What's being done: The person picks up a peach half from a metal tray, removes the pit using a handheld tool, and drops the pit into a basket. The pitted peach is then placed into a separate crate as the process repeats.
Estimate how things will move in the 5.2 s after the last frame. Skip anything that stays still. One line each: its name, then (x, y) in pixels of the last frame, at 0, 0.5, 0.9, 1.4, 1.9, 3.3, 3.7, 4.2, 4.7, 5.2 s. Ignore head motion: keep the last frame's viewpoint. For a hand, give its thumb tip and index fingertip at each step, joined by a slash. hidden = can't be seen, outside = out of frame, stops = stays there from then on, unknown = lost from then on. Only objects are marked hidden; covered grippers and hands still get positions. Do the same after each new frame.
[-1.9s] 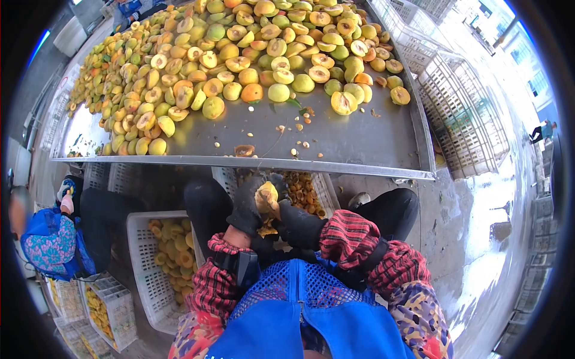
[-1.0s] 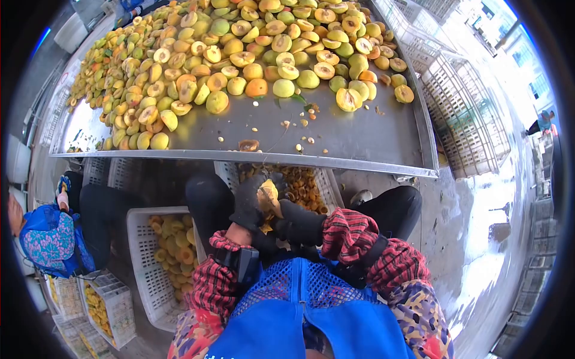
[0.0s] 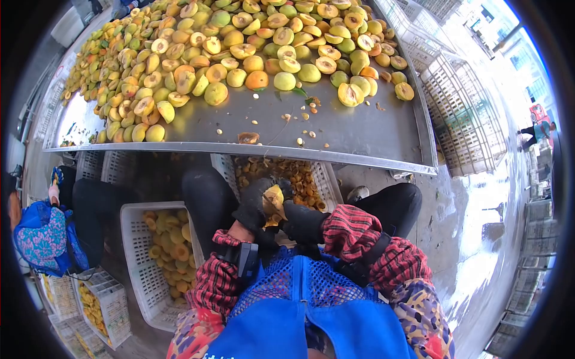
wooden-handled pitting tool: (279, 208) (279, 208) (283, 217) (286, 218) (288, 216) (276, 211) (277, 207) (296, 199) (309, 214) (385, 129)
yellow peach half: (273, 197) (274, 195) (279, 208) (282, 209) (283, 204) (275, 192) (267, 190) (187, 218) hidden hidden
left hand: (279, 194)/(278, 187) (283, 198)/(280, 186) (288, 210)/(286, 202) (289, 212)/(293, 202) (292, 205)/(294, 195) (272, 191)/(269, 178) (268, 186)/(272, 178) (166, 205)/(178, 187) (150, 215)/(143, 205) (259, 124)/(251, 119)
right hand: (284, 226)/(288, 215) (278, 225)/(277, 220) (288, 232)/(288, 223) (284, 237)/(285, 230) (289, 235)/(286, 231) (272, 225)/(270, 229) (272, 223)/(269, 225) (295, 217)/(299, 213) (309, 228)/(311, 222) (372, 142)/(371, 135)

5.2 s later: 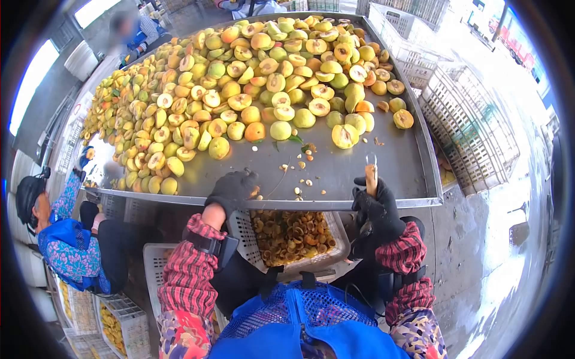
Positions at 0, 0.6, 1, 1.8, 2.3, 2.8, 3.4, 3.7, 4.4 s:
wooden-handled pitting tool: (371, 176) (357, 153) (360, 156) (360, 156) (361, 156) (358, 158) (358, 156) (347, 171) (344, 209)
yellow peach half: (284, 113) (284, 113) (284, 113) (284, 113) (284, 113) (284, 113) (305, 152) (319, 185) (319, 208)
brown peach pit scrap: (253, 191) (297, 195) hidden hidden hidden hidden hidden hidden hidden
left hand: (254, 181)/(248, 175) (298, 191)/(289, 198) (291, 229)/(285, 221) (323, 197)/(313, 198) (308, 213)/(296, 212) (287, 101)/(272, 104) (313, 149)/(311, 133) (326, 187)/(325, 165) (296, 215)/(304, 189)
right hand: (356, 193)/(358, 183) (350, 170)/(349, 165) (352, 172)/(352, 167) (352, 174)/(352, 168) (353, 175)/(353, 169) (351, 174)/(349, 170) (350, 174)/(349, 166) (339, 190)/(334, 178) (338, 214)/(320, 209)

